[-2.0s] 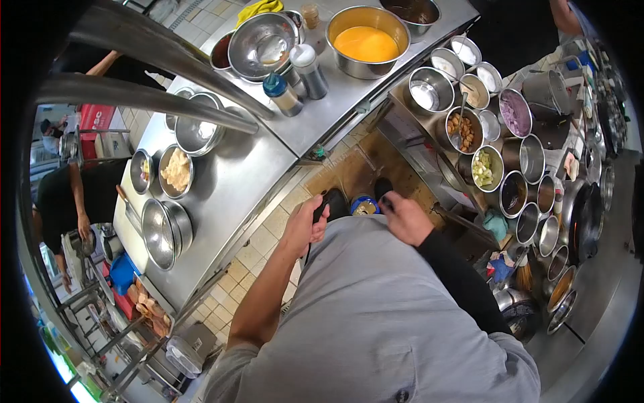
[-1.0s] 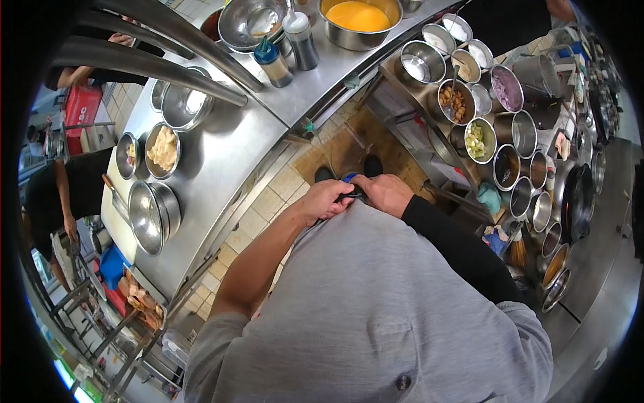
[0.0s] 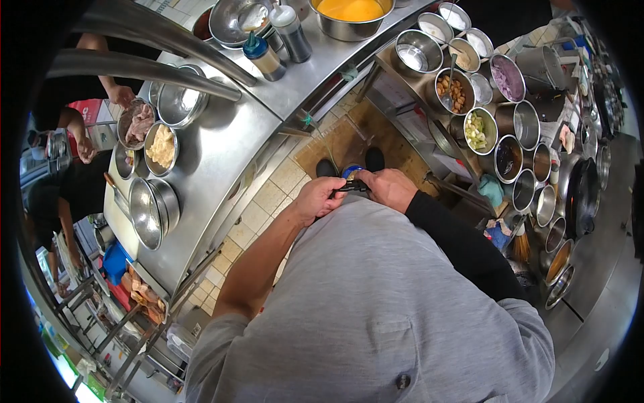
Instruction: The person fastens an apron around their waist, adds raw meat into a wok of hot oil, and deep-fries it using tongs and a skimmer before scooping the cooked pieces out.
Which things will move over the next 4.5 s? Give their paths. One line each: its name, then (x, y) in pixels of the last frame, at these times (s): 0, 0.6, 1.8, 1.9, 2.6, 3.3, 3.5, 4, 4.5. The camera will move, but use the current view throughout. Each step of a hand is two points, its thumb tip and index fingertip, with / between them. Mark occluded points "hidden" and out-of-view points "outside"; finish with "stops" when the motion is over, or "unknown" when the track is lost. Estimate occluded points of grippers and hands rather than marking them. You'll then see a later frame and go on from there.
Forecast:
jar with blue lid: (353, 172) (353, 172) (352, 172) (351, 168) (345, 91) (351, 93) stops
mesh skimmer with wire handle: hidden hidden hidden hidden hidden (433, 349) (433, 349) (433, 349) (444, 371)
left hand: (343, 178)/(336, 197) (346, 187)/(341, 203) (334, 196)/(321, 178) (334, 197)/(321, 179) (336, 200)/(322, 183) (320, 198)/(314, 186) (339, 196)/(335, 184) (414, 193)/(415, 188) (460, 223)/(458, 217)
right hand: (369, 190)/(361, 179) (357, 200)/(351, 187) (355, 169)/(359, 165) (354, 167)/(357, 162) (350, 95)/(348, 95) (388, 228)/(386, 229) (406, 248)/(405, 246) (444, 313)/(430, 320) (445, 353)/(446, 350)

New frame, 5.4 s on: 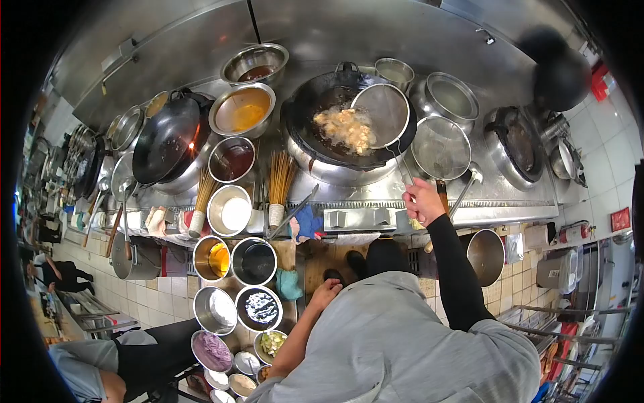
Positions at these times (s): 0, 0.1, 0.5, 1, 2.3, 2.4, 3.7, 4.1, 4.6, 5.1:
mesh skimmer with wire handle: (379, 116) (378, 116) (375, 110) (379, 93) (366, 131) stops
small steel bowl: hidden hidden hidden hidden outside outside (390, 382) (374, 161) (361, 94) (374, 56)
pale raw meat pieces: hidden hidden hidden hidden outside outside (380, 379) (339, 164) (343, 106) (337, 108)
left hand: (341, 285)/(337, 281) (340, 285)/(337, 282) (340, 287)/(337, 284) (337, 291)/(335, 288) (401, 365)/(398, 366) (405, 369)/(402, 369) (409, 389)/(409, 390) (361, 191)/(361, 201) (348, 98)/(341, 99) (352, 74)/(349, 69)
right hand: (409, 187)/(411, 187) (409, 190)/(411, 191) (412, 196)/(408, 192) (412, 161)/(414, 154) (429, 197)/(423, 186) (430, 193)/(426, 183) (427, 282)/(425, 279) (472, 203)/(470, 203) (474, 238)/(472, 240) (471, 221)/(470, 221)

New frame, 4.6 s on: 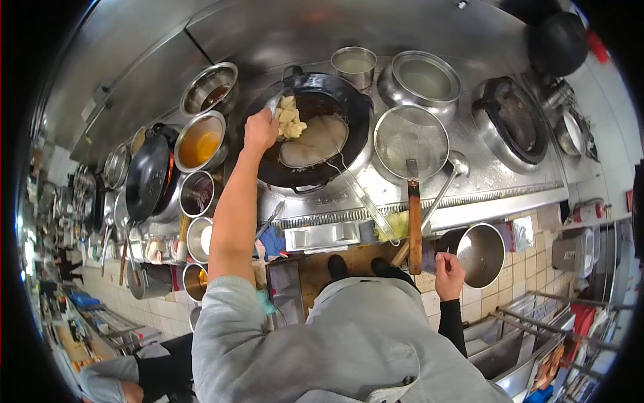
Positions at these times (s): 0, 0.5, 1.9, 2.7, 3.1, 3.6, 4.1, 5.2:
small steel bowl: (281, 116) (266, 78) (305, 401) outside outside outside outside hidden
long steel ladle: (438, 199) (438, 199) (438, 199) (438, 199) (438, 199) (438, 199) (437, 201) (474, 201)
left hand: (274, 121)/(269, 122) (257, 103)/(254, 97) outside unknown
right hand: (440, 256)/(440, 257) (430, 241)/(431, 240) (454, 354)/(424, 343) unknown

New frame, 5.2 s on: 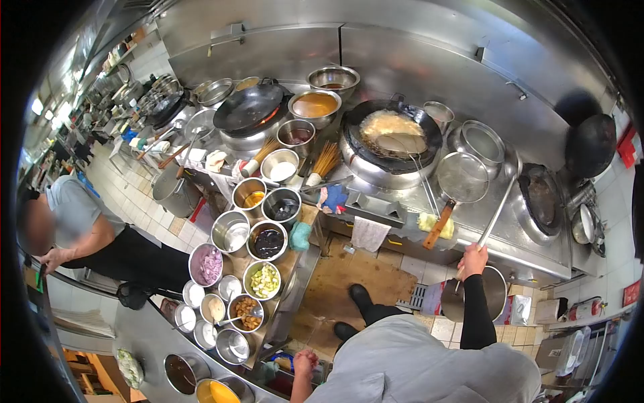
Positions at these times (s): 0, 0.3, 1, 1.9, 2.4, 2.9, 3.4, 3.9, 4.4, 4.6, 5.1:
long steel ladle: (497, 212) (406, 130) (323, 107) (390, 107) (458, 107) (473, 50) (465, 165) (485, 234) (460, 224) (451, 222) (451, 222)
white towel: (369, 234) (369, 234) (369, 234) (369, 234) (369, 234) (369, 234) (369, 234) (369, 234) (369, 234) (370, 232) (360, 247)
left hand: (307, 349)/(308, 351) (303, 347)/(303, 351) (304, 349)/(306, 352) (293, 342)/(295, 344) (290, 338)/(292, 340) (295, 348)/(296, 349) (304, 353)/(304, 357) (311, 314)/(312, 319) (358, 223)/(350, 222) (364, 221)/(361, 221) (356, 263)/(353, 269)
right hand: (468, 246)/(471, 244) (403, 177)/(405, 163) (321, 118)/(322, 119) (395, 104)/(401, 107) (456, 118)/(457, 119) (463, 85)/(474, 66) (454, 202)/(457, 207) (461, 245)/(459, 249) (433, 232)/(433, 235) (428, 224)/(426, 231) (424, 293)/(425, 298)

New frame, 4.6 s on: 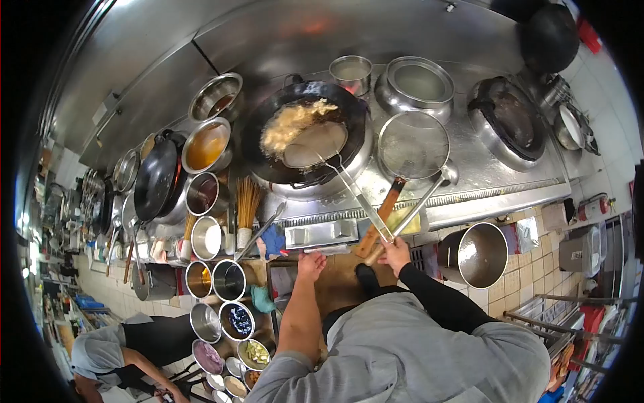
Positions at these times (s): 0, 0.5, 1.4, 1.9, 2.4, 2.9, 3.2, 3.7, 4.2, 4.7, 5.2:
white towel: (330, 250) (327, 271) (324, 289) (327, 288) (336, 277) (332, 286) (330, 288) (326, 289) (325, 284) stops
left hand: (315, 252)/(313, 251) (327, 299)/(327, 304) (319, 332)/(324, 329) (329, 329)/(335, 327) (323, 329)/(325, 331) (331, 328)/(331, 330) (320, 332)/(321, 328) (333, 337)/(335, 334) (332, 329)/(332, 330) (333, 333)/(331, 324) (333, 334)/(335, 324)
right hand: (384, 237)/(385, 242) (412, 292)/(415, 296) (387, 332)/(389, 333) (332, 314)/(333, 316) (346, 308)/(344, 309) (340, 320)/(336, 318) (342, 318)/(342, 317) (335, 317)/(325, 320) (330, 322)/(324, 323) (328, 325)/(332, 327) (327, 330)/(328, 330)

